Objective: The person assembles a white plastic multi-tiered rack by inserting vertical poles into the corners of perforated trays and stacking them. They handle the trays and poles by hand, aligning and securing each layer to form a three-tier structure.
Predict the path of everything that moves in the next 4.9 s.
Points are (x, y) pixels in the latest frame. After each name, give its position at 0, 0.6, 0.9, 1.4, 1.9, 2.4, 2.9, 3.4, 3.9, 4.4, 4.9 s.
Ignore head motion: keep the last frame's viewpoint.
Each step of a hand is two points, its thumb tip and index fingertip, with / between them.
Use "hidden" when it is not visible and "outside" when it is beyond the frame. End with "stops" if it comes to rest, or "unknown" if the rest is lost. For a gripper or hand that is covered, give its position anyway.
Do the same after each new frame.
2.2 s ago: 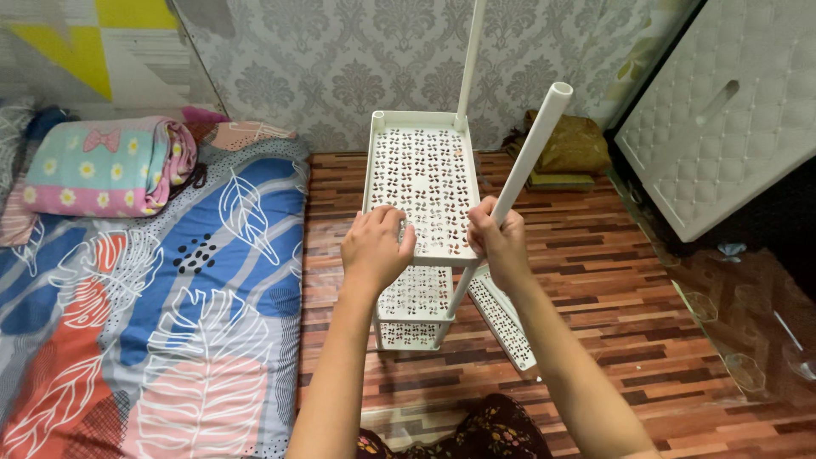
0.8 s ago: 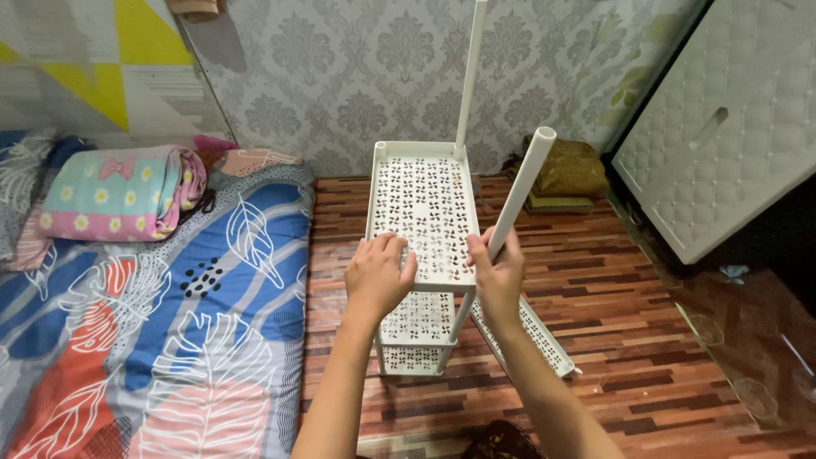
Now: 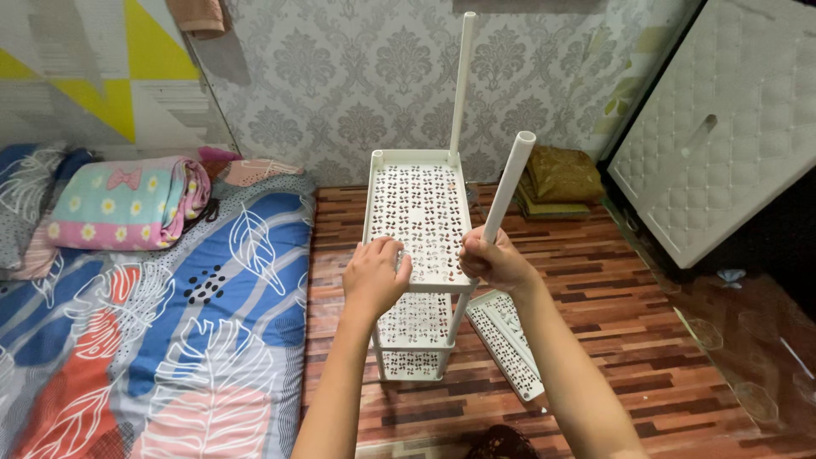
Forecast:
white plastic tiered rack: (418, 249) (417, 247) (416, 246) (416, 244) (415, 244) (417, 247) (404, 249) (397, 261) (400, 265) stops
white plastic pole: (500, 205) (501, 205) (502, 205) (497, 202) (498, 200) (515, 133) (515, 133) (515, 133) (515, 133) (515, 133) (509, 125)
left hand: (406, 257)/(399, 249) (405, 256)/(397, 247) (404, 254)/(397, 246) (403, 253)/(397, 244) (403, 254)/(397, 244) (367, 223)/(366, 226) (374, 251)/(385, 252) (433, 274)/(422, 268) (448, 270)/(449, 263) (349, 216)/(348, 219) (329, 163)/(318, 152)
right hand: (472, 241)/(485, 257) (477, 185)/(480, 215) (480, 189)/(492, 217) (462, 212)/(472, 235) (461, 220)/(471, 251) (460, 293)/(475, 282) (470, 285)/(487, 257) (490, 264)/(493, 245) (490, 258)/(492, 237) (508, 229)/(514, 212) (480, 162)/(493, 151)

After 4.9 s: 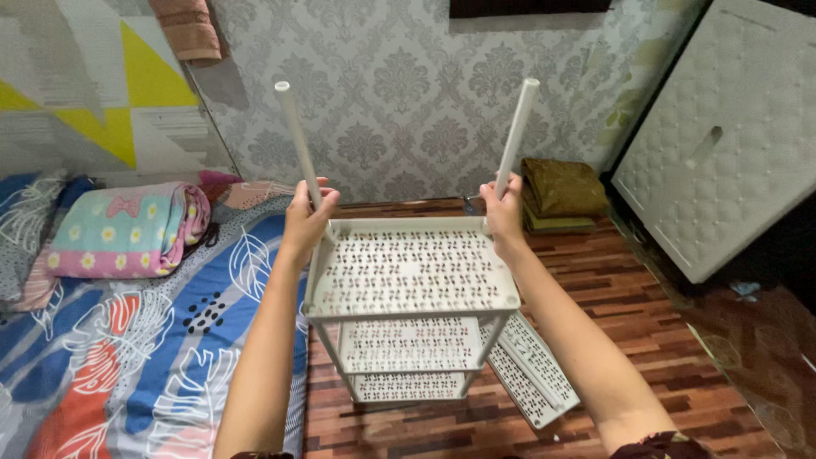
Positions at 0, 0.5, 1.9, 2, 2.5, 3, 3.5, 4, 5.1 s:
white plastic tiered rack: (411, 291) (414, 288) (406, 288) (407, 285) (392, 301) (392, 301) (392, 301) (392, 301) (405, 290)
white plastic pole: (528, 375) (528, 375) (528, 375) (528, 375) (528, 375) (528, 375) (523, 369) (533, 365) (575, 187)
left hand: (333, 196)/(323, 185) (328, 171)/(321, 203) (510, 300)/(510, 293) (510, 292)/(510, 285) (505, 341)/(508, 332) (540, 412)/(543, 404) (527, 413)/(529, 404) (547, 385)/(537, 381) (499, 286)/(492, 271)
right hand: (484, 189)/(496, 177) (486, 172)/(491, 197) (565, 359)/(564, 356) (573, 375)/(572, 373) (575, 392)/(574, 390) (565, 406)/(561, 397) (554, 412)/(552, 409) (548, 423)/(551, 413) (547, 260)/(548, 254)

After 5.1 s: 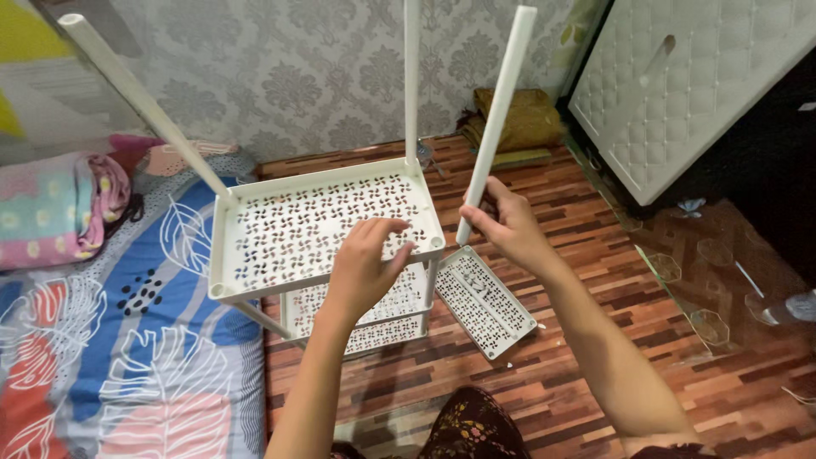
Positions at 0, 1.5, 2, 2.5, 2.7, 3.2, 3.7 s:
white plastic pole: (495, 125) (450, 137) (461, 142) (460, 144) stops
left hand: (410, 245)/(402, 229) (425, 248)/(406, 223) stops
right hand: (465, 211)/(467, 204) (430, 218)/(442, 209) (432, 219)/(442, 208) (434, 219)/(443, 210) (433, 219)/(443, 211) (420, 178)/(431, 191) (421, 176)/(441, 203)

